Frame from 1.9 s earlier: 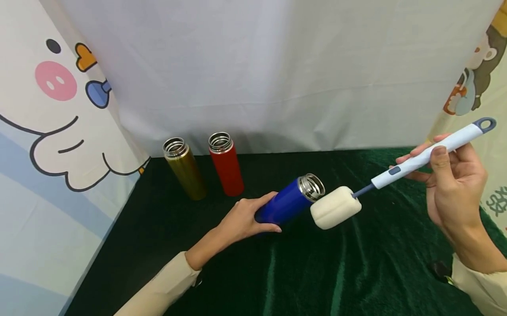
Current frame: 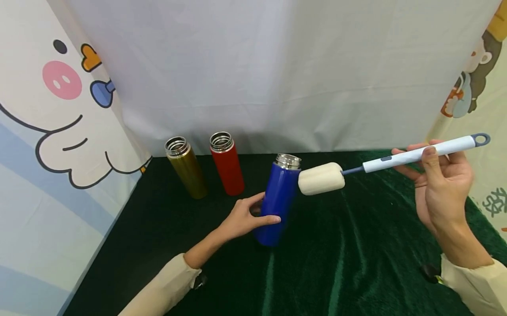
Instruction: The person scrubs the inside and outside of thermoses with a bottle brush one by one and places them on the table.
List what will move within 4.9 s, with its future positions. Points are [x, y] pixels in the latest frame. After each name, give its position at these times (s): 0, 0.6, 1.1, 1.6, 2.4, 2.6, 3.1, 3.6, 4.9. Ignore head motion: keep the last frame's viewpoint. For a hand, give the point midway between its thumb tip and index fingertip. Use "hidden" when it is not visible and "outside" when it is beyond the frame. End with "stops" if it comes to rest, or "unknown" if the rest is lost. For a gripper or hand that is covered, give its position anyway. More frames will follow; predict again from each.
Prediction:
blue thermos: [278, 200] [282, 198] [279, 191] [287, 205] [283, 194] [290, 207] [287, 200] [290, 207] [293, 218]
sponge bottle brush with pale blue handle: [388, 162] [340, 170] [338, 203] [337, 164] [334, 197] [334, 174] [337, 185] [336, 185] [343, 168]
left hand: [271, 201] [274, 195] [273, 190] [278, 200] [276, 192] [281, 201] [280, 195] [283, 199] [285, 206]
right hand: [412, 145] [369, 171] [361, 180] [365, 170] [355, 178] [358, 172] [361, 178] [358, 176] [363, 172]

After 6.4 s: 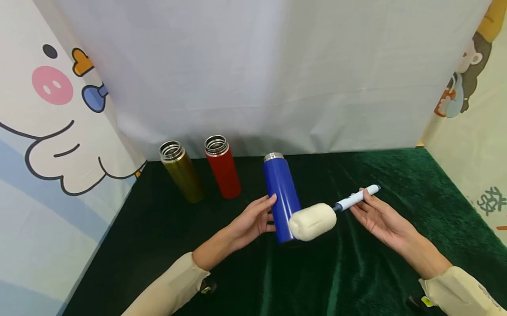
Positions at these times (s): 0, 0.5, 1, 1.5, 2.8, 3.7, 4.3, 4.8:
blue thermos: [283, 198] [289, 211] [280, 198] [288, 208] [286, 211] [291, 214] [279, 197] [288, 211]
sponge bottle brush with pale blue handle: [337, 207] [330, 190] [332, 207] [330, 198] [336, 181] [337, 184] [336, 209] [337, 182]
left hand: [275, 192] [279, 199] [273, 193] [279, 199] [278, 202] [281, 207] [272, 192] [280, 204]

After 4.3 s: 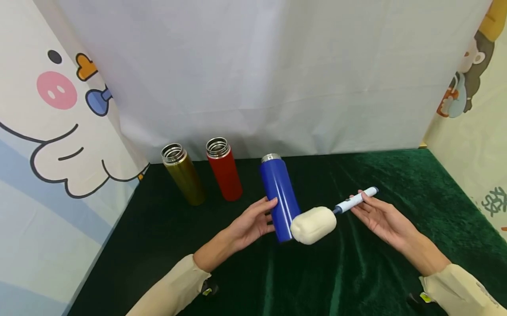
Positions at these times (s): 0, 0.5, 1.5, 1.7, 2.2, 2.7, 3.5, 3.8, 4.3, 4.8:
blue thermos: [280, 198] [290, 212] [290, 219] [285, 207] [290, 217] [283, 204] [290, 215] [281, 200] [291, 217] [283, 203]
sponge bottle brush with pale blue handle: [337, 210] [339, 183] [339, 180] [337, 200] [333, 195] [333, 206] [333, 181] [335, 209] [334, 191] [336, 204]
left hand: [274, 194] [282, 205] [283, 207] [276, 198] [281, 204] [275, 196] [281, 205] [273, 192] [282, 205] [275, 195]
right hand: [353, 191] [359, 184] [358, 181] [353, 187] [352, 185] [349, 190] [352, 180] [349, 192] [352, 183] [352, 188]

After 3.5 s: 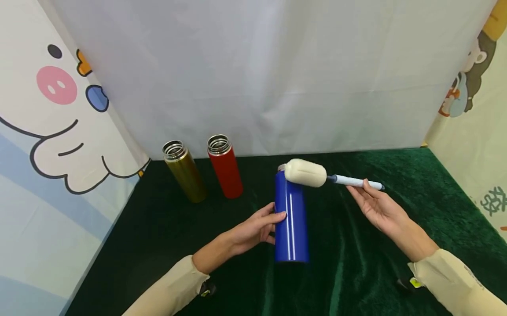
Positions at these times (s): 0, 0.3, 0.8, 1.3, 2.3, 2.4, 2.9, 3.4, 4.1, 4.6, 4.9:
blue thermos: [291, 213] [281, 198] [292, 215] [284, 201] [281, 193] [281, 192] [292, 206] [282, 193] [283, 194] [291, 208] [290, 200]
sponge bottle brush with pale blue handle: [334, 179] [335, 207] [335, 189] [336, 202] [339, 205] [338, 205] [337, 175] [340, 206] [336, 198] [335, 180] [336, 188]
left hand: [282, 203] [273, 190] [283, 203] [276, 192] [276, 189] [276, 189] [282, 199] [275, 188] [274, 187] [281, 197] [279, 193]
right hand: [353, 178] [349, 190] [352, 181] [352, 186] [352, 188] [351, 188] [355, 178] [348, 189] [350, 189] [354, 180] [354, 186]

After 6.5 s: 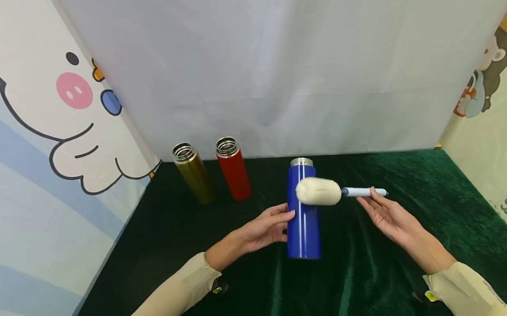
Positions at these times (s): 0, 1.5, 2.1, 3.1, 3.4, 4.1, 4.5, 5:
blue thermos: [303, 210] [293, 194] [303, 208] [302, 208] [293, 195] [298, 200] [290, 192] [298, 203]
sponge bottle brush with pale blue handle: [345, 192] [351, 209] [350, 181] [348, 180] [352, 206] [346, 189] [349, 214] [346, 184]
left hand: [293, 203] [287, 190] [294, 200] [293, 199] [285, 188] [287, 192] [283, 188] [289, 196]

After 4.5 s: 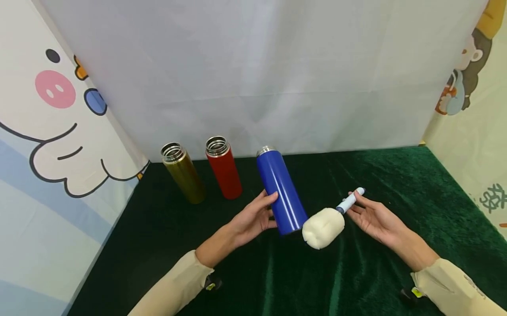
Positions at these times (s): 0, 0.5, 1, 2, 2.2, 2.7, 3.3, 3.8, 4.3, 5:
blue thermos: [281, 190] [289, 201] [287, 196] [283, 194] [284, 193] [280, 193] [276, 196] [283, 194] [276, 192] [270, 171]
sponge bottle brush with pale blue handle: [339, 211] [335, 182] [338, 199] [352, 215] [342, 217] [342, 214] [351, 207] [341, 216] [360, 207] [373, 204]
left hand: [274, 187] [280, 194] [278, 191] [275, 188] [276, 189] [271, 188] [267, 190] [276, 190] [268, 189] [265, 172]
right hand: [345, 190] [349, 180] [347, 186] [364, 188] [361, 189] [361, 189] [370, 188] [358, 190] [376, 189] [373, 174]

